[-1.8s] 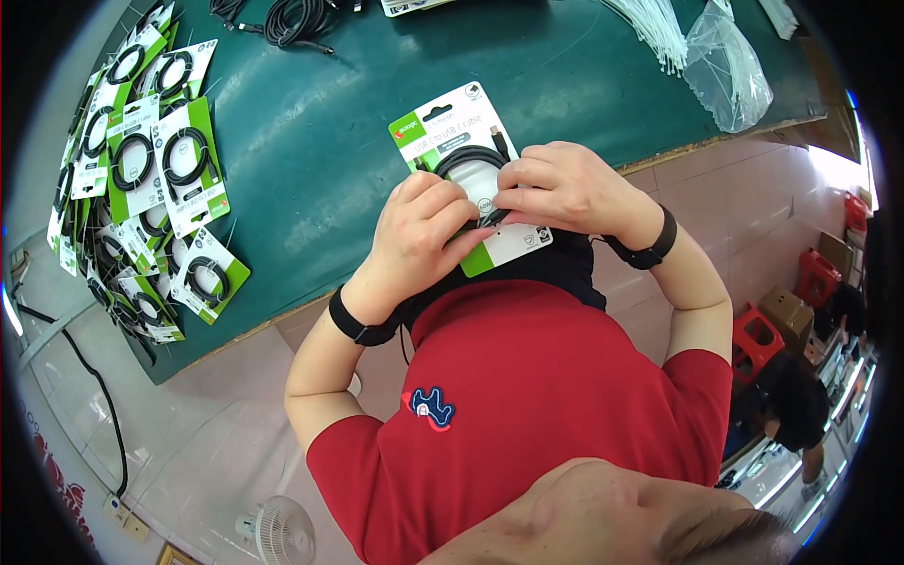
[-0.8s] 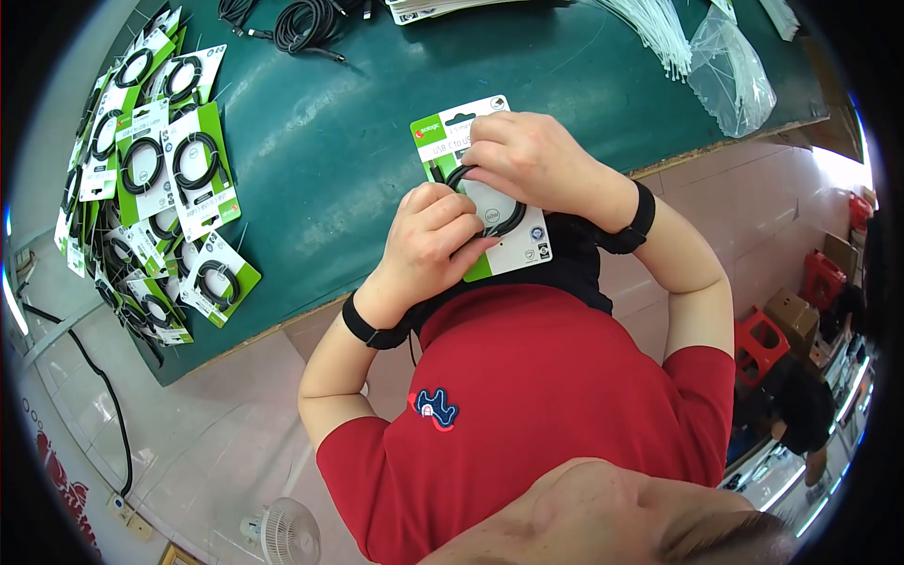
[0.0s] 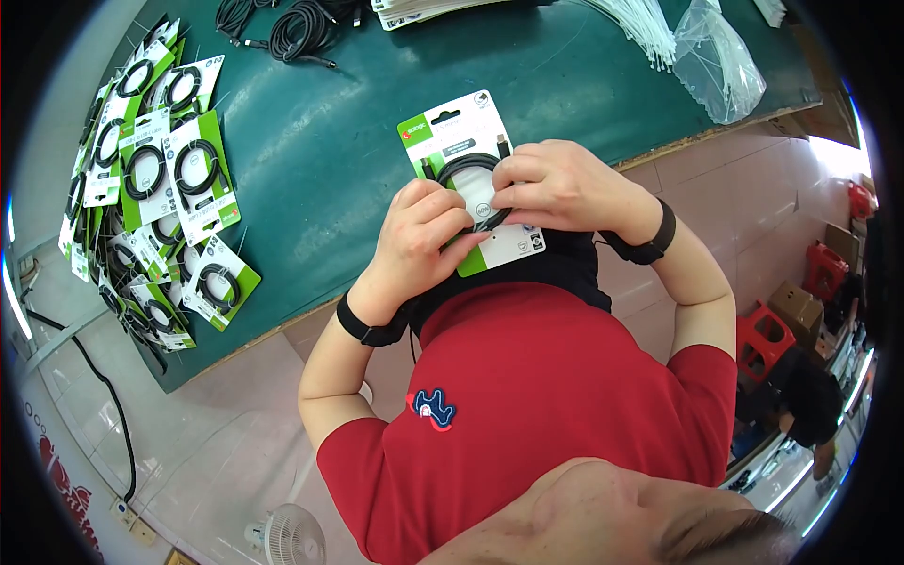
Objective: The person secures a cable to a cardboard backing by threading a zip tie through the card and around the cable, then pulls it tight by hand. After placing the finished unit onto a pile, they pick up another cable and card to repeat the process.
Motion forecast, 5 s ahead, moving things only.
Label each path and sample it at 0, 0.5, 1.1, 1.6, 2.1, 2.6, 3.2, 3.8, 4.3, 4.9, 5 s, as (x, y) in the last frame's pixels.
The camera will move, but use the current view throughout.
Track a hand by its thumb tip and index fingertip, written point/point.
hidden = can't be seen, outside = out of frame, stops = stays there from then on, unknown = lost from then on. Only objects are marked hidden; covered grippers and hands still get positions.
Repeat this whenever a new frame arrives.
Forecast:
green and white card with coiled black cable: (470, 181) (475, 183) (479, 181) (468, 185) (453, 180) (447, 217) (515, 336) (511, 335) (510, 331) (515, 324) (515, 325)
white zip tie: hidden hidden hidden hidden (641, 56) (652, 53) (545, 171) (527, 179) (520, 183) (513, 171) (513, 172)
left hand: (479, 237)/(466, 227) (480, 239)/(470, 229) (465, 236)/(468, 209) (466, 245)/(471, 220) (458, 244)/(460, 215) (461, 270)/(464, 234) (494, 304)/(507, 284) (493, 301)/(504, 285) (494, 303)/(504, 280) stops
right hand: (513, 223)/(509, 206) (509, 230)/(503, 218) (523, 248)/(510, 237) (665, 65)/(662, 60) (648, 63)/(647, 62) (667, 55)/(668, 49) (558, 113)/(556, 104) (534, 136)/(531, 124) (522, 138)/(519, 133) (509, 174)/(508, 177) (508, 180)/(507, 182)

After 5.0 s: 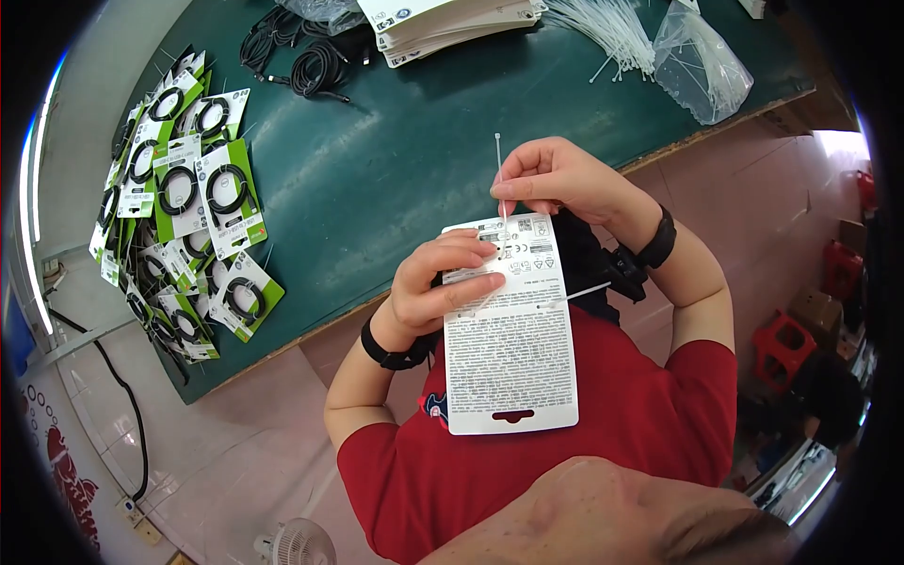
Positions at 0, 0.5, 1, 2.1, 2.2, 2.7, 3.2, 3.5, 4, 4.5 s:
right hand: (496, 193)/(498, 195) (493, 193)/(492, 189) (488, 193)/(487, 187) (491, 197)/(494, 189) (493, 190)/(496, 184) (497, 189)/(499, 181) (500, 188)/(507, 179) (498, 193)/(500, 182) (491, 205)/(489, 197) (494, 202)/(493, 197)

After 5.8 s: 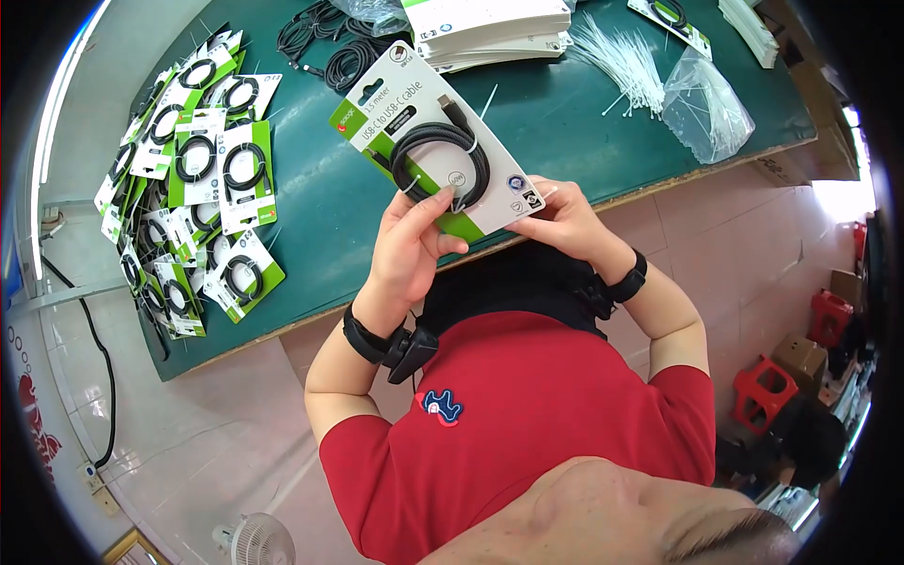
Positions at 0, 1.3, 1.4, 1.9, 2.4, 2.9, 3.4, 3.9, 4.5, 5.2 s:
green and white card with coiled black cable: (435, 144) (439, 182) (439, 184) (453, 161) (423, 157) (455, 162) (450, 175) (454, 185) (455, 174) (513, 171)
white zip tie: hidden (538, 226) (535, 229) (553, 193) (457, 205) (472, 208) hidden hidden (482, 211) (499, 227)
left hand: (439, 190)/(447, 171) (440, 207)/(462, 191) (440, 209)/(463, 196) (447, 192)/(463, 186) (432, 196)/(438, 186) (468, 217)/(459, 199) (460, 227)/(453, 212) (462, 236)/(452, 221) (461, 229)/(453, 212) (466, 212)/(462, 187)
right hand: (508, 224)/(494, 200) (497, 237)/(491, 222) (495, 239)/(490, 225) (510, 208)/(499, 198) (542, 170)/(539, 154) (480, 208)/(481, 199) (480, 222)/(479, 211) (476, 232)/(471, 227) (488, 212)/(490, 209) (495, 176)/(484, 198)

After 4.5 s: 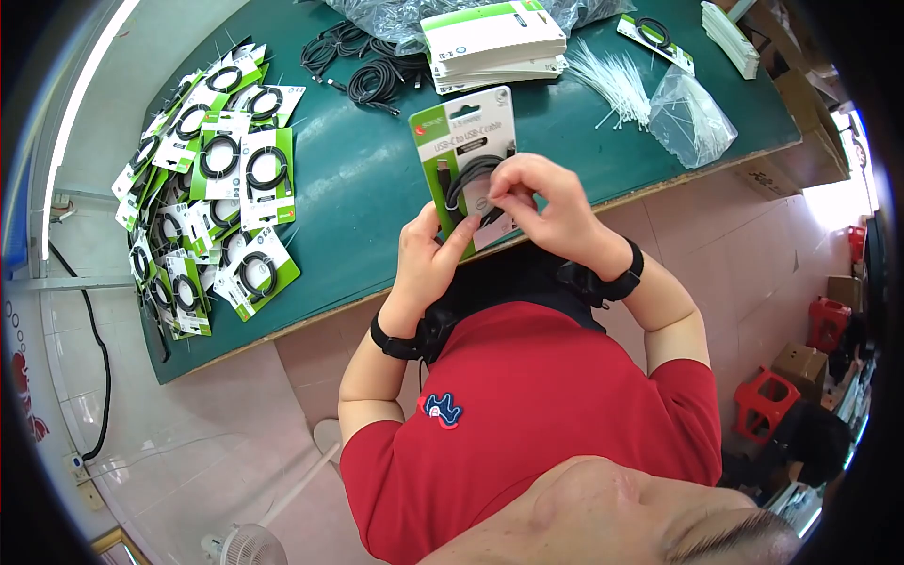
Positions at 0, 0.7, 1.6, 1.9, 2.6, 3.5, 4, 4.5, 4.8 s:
green and white card with coiled black cable: (470, 169) (519, 170) (456, 161) (457, 164) (455, 164) (455, 164) (452, 156) (468, 159) (484, 168)
white zip tie: (494, 199) (508, 217) (482, 187) (480, 185) (478, 187) (479, 188) (467, 188) (478, 200) (489, 205)
left hand: (475, 219)/(467, 206) (478, 207)/(476, 183) (462, 186)/(468, 186) (458, 184)/(468, 185) (457, 185)/(466, 182) (460, 185)/(466, 180) (449, 180)/(459, 173) (455, 183)/(471, 173) (470, 190)/(482, 178)
right hand: (500, 201)/(502, 196) (504, 173)/(495, 192) (497, 196)/(497, 189) (498, 187)/(499, 179) (492, 188)/(495, 179) (493, 193)/(495, 184) (513, 180)/(508, 162) (515, 199)/(510, 177) (515, 212)/(510, 188)

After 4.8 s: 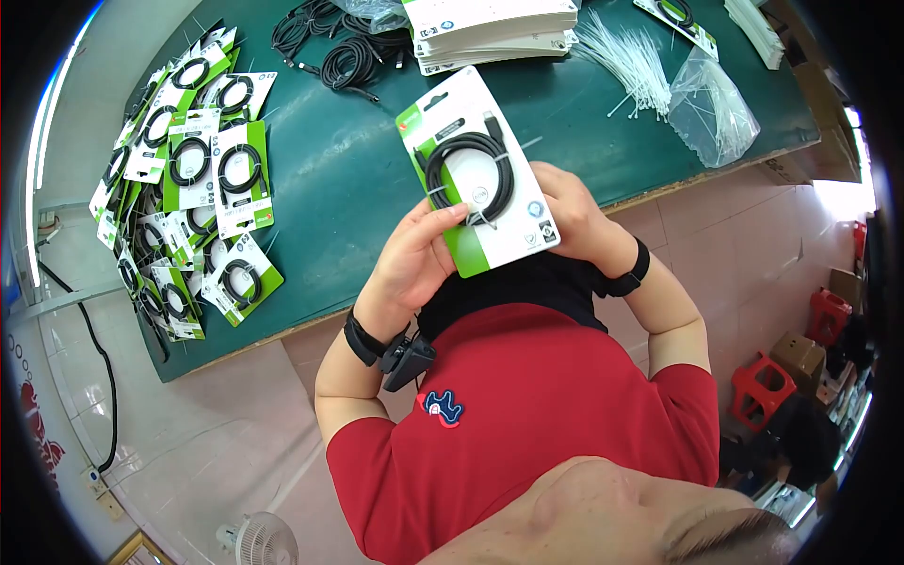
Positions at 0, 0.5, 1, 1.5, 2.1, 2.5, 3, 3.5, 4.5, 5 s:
green and white card with coiled black cable: (476, 172) (453, 167) (463, 185) (464, 194) (459, 196) (452, 199) (454, 203) (460, 210) (483, 209) (470, 227)
white zip tie: (482, 218) (475, 218) (483, 231) (488, 234) (492, 234) (495, 234) (498, 235) (500, 237) (508, 244) (505, 252)
left hand: (458, 203)/(474, 183) (458, 212)/(467, 192) (463, 236)/(459, 224) (473, 247)/(464, 224) (475, 248)/(467, 227) (475, 252)/(469, 230) (459, 232)/(436, 200) (462, 236)/(439, 208) (472, 214)/(468, 198) (468, 218)/(463, 196)
right hand: (511, 223)/(506, 197) (521, 195)/(518, 178) (499, 235)/(485, 219) (508, 232)/(497, 212) (483, 195)/(475, 178) (479, 186)/(470, 176) (476, 184)/(474, 177) (478, 187)/(482, 182) (508, 192)/(500, 169) (513, 205)/(497, 183)

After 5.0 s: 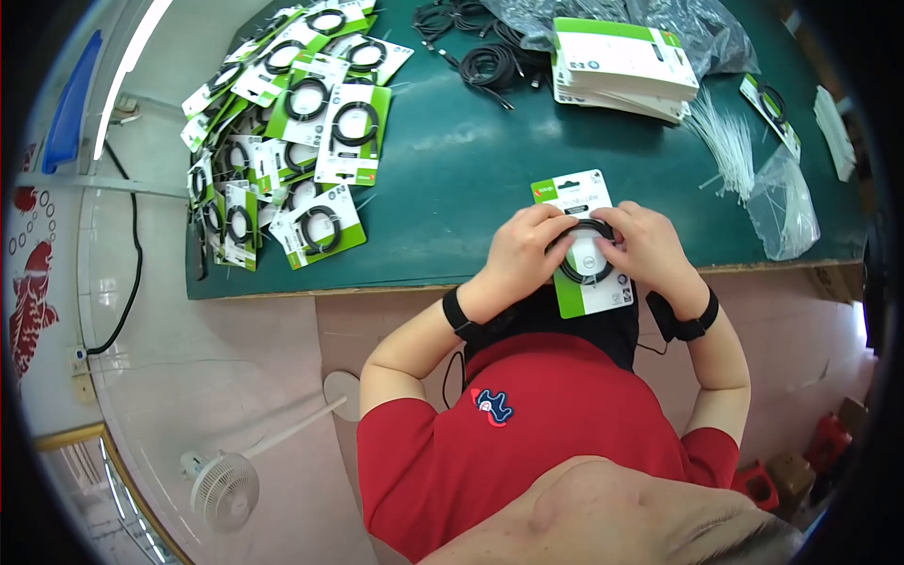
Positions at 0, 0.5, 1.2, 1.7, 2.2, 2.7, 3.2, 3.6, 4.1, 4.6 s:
green and white card with coiled black cable: (583, 243) (575, 237) (442, 90) (283, 47) stops
coiled black cable: (489, 66) (489, 66) (489, 66) (489, 66) (493, 71) (501, 136) (561, 186) (663, 156) (628, 180) (618, 205)
coiled black cable: (484, 71) (484, 71) (484, 71) (484, 71) (488, 76) (502, 124) (509, 142) stops
left hand: (567, 240)/(569, 218) (558, 257)/(522, 186) (442, 128)/(447, 125) (328, 58)/(331, 57) (489, 98)/(488, 83) (525, 149)/(507, 140) (584, 225)/(573, 207) (611, 235)/(588, 181) (590, 157)/(610, 130) (581, 150)/(617, 144)
right hand: (606, 241)/(599, 217) (601, 224)/(601, 209) (616, 197)/(620, 183) (642, 222)/(644, 216) (635, 231)/(638, 224) (635, 232)/(638, 227) (603, 230)/(601, 219) (708, 174)/(679, 181) (674, 170)/(648, 144) (663, 178)/(621, 167)

